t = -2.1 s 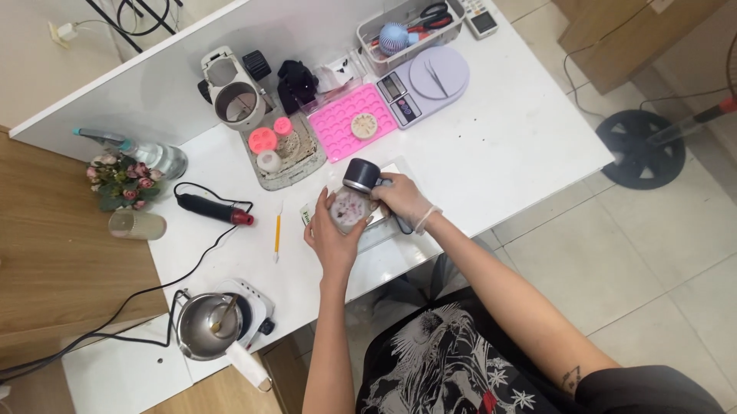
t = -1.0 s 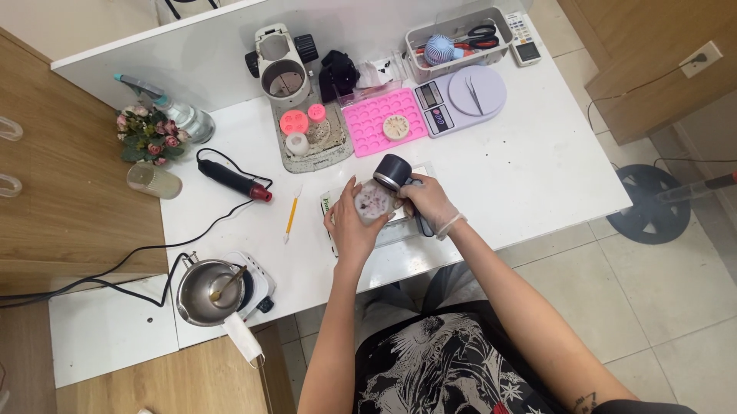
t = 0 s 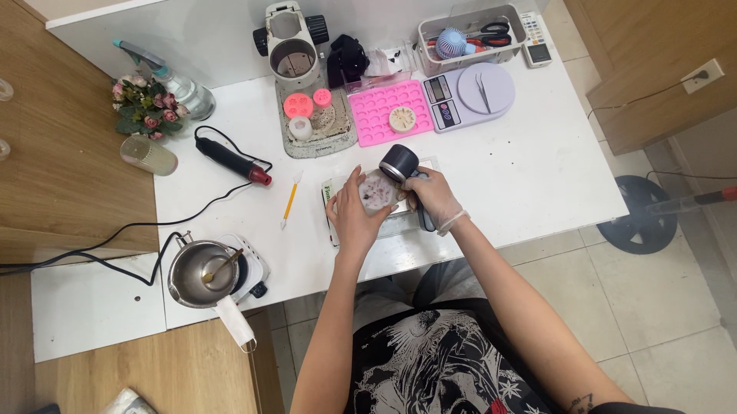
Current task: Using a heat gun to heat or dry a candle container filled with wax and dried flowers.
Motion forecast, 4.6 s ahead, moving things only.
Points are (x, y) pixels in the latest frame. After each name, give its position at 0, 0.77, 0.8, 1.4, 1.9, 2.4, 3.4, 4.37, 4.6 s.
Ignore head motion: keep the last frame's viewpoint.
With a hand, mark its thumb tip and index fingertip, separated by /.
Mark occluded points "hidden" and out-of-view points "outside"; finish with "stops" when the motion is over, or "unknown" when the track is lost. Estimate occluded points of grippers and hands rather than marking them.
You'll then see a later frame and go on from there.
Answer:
left hand: (393, 211)/(356, 168) (392, 210)/(356, 167) (393, 210)/(356, 167) (392, 210)/(356, 166) (392, 214)/(358, 165) (393, 213)/(358, 163) (396, 214)/(357, 179) (395, 228)/(352, 199) (392, 221)/(356, 187)

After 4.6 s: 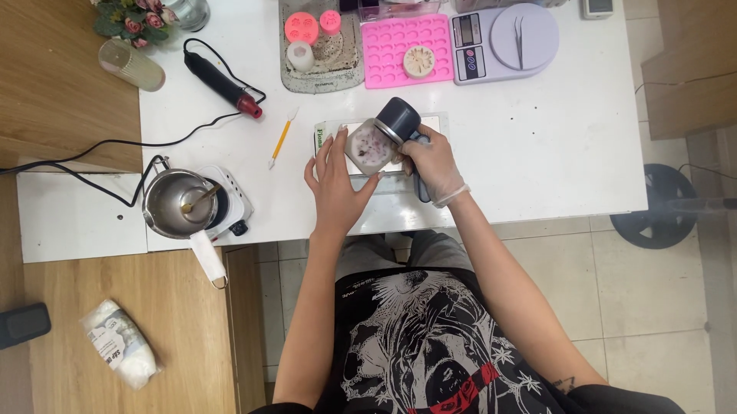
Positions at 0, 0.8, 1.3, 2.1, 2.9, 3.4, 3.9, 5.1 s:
left hand: (378, 177)/(343, 132) (380, 190)/(345, 140) (381, 191)/(342, 140) (389, 176)/(343, 133) (383, 181)/(335, 146) (383, 184)/(341, 143) (363, 181)/(336, 176) (342, 179)/(347, 181)

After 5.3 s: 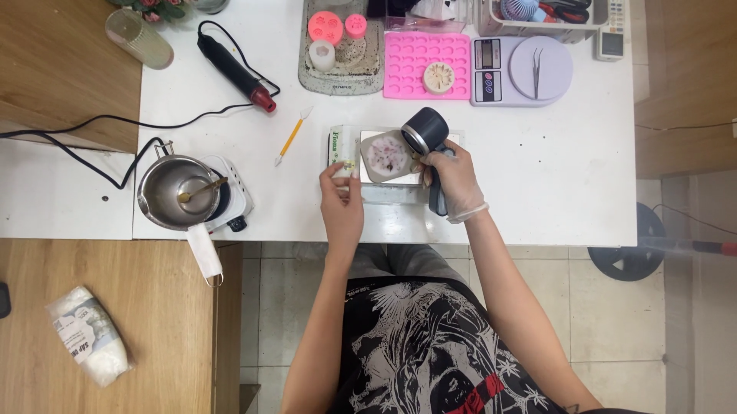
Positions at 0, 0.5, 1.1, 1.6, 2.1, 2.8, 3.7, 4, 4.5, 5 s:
grey square silicone mold: (387, 156) (387, 156) (389, 157) (400, 164) (397, 162) (391, 161) (385, 163) (385, 161) stops
white wax tablet with dried flowers: (387, 155) (387, 155) (389, 157) (400, 164) (397, 162) (391, 160) (385, 162) (385, 161) (392, 157) (384, 154)
left hand: (357, 176)/(345, 166) (356, 143)/(352, 150) (367, 137)/(358, 147) (381, 141)/(376, 156) (374, 147)/(371, 160) (366, 149)/(367, 167) (390, 164)/(359, 168) (387, 162)/(359, 169) (379, 152)/(366, 168) (352, 146)/(361, 165)
right hand: (427, 159)/(423, 151) (428, 160)/(422, 150) (427, 160)/(421, 150) (426, 159)/(420, 146) (424, 157)/(419, 145) (427, 155)/(421, 142) (441, 152)/(447, 130) (440, 152)/(454, 144) (426, 162)/(456, 141) (428, 142)/(432, 157)

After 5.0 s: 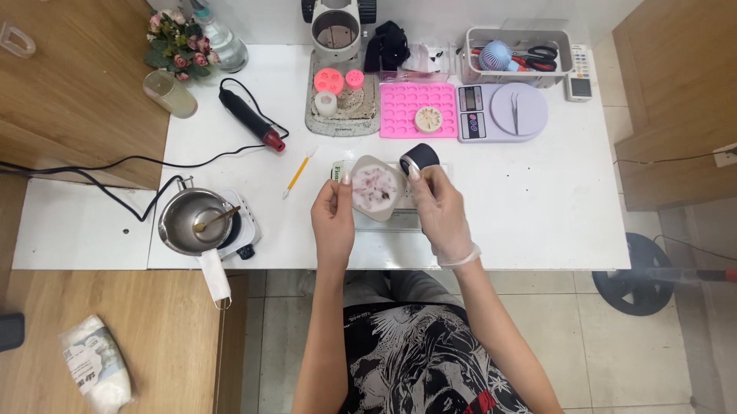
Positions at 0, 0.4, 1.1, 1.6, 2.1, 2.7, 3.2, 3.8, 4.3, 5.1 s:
grey square silicone mold: (375, 189) (380, 196) (385, 215) (390, 223) (392, 224) (395, 227) (397, 229) (401, 207) (400, 209) (397, 232)
white wax tablet with dried flowers: (374, 187) (379, 195) (384, 215) (389, 223) (390, 224) (395, 227) (396, 228) (401, 207) (400, 209) (397, 232)
left hand: (345, 181)/(354, 198) (346, 185)/(358, 203) (359, 190)/(359, 213) (365, 193)/(362, 217) (367, 193)/(366, 217) (374, 195)/(368, 220) (373, 194)/(370, 219) (375, 193)/(373, 212) (373, 187)/(372, 207) (374, 197)/(375, 211)
right hand: (412, 176)/(417, 189) (410, 176)/(396, 182) (427, 177)/(414, 202) (403, 191)/(404, 211) (409, 191)/(401, 207) (414, 192)/(408, 208) (420, 190)/(402, 193) (436, 177)/(411, 177) (429, 176)/(417, 190) (424, 199)/(411, 203)

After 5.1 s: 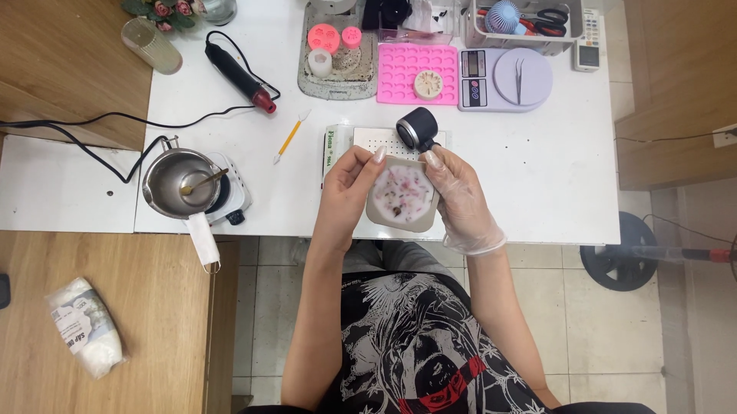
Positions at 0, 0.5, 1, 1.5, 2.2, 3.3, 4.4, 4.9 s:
grey square silicone mold: (402, 193) (406, 197) (409, 195) (413, 186) (415, 172) (415, 172) (411, 185) (402, 170)
white wax tablet with dried flowers: (402, 193) (406, 195) (409, 195) (414, 185) (417, 172) (417, 171) (412, 183) (402, 169)
right hand: (432, 159)/(417, 163) (436, 158)/(419, 161) (439, 154)/(422, 162) (443, 149)/(424, 157) (459, 142)/(443, 154) (458, 145)/(430, 148) (444, 150)/(422, 156) (439, 150)/(412, 162)

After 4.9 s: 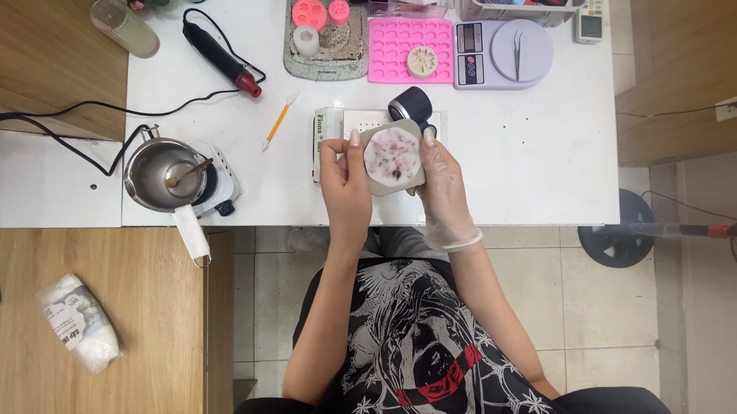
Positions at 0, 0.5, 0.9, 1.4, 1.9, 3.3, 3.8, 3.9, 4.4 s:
grey square silicone mold: (393, 158) (396, 157) (395, 155) (397, 154) (394, 157) (387, 142) (366, 143) (368, 143) (357, 140)
white wax tablet with dried flowers: (393, 156) (395, 156) (394, 153) (395, 152) (392, 154) (388, 152) (367, 149) (371, 147) (387, 136)
left hand: (353, 140)/(359, 151) (359, 147)/(381, 146) (360, 147)/(382, 147) (364, 147)/(380, 140) (370, 154)/(375, 141) (380, 160)/(377, 126) (358, 154)/(361, 132) (358, 152)/(361, 130) (358, 141)/(359, 134)
right hand: (431, 136)/(404, 149) (437, 134)/(406, 141) (437, 134)/(406, 146) (438, 134)/(407, 144) (430, 136)/(402, 148) (421, 137)/(408, 143) (385, 189)/(373, 130) (375, 184)/(371, 130) (404, 144)/(398, 118)

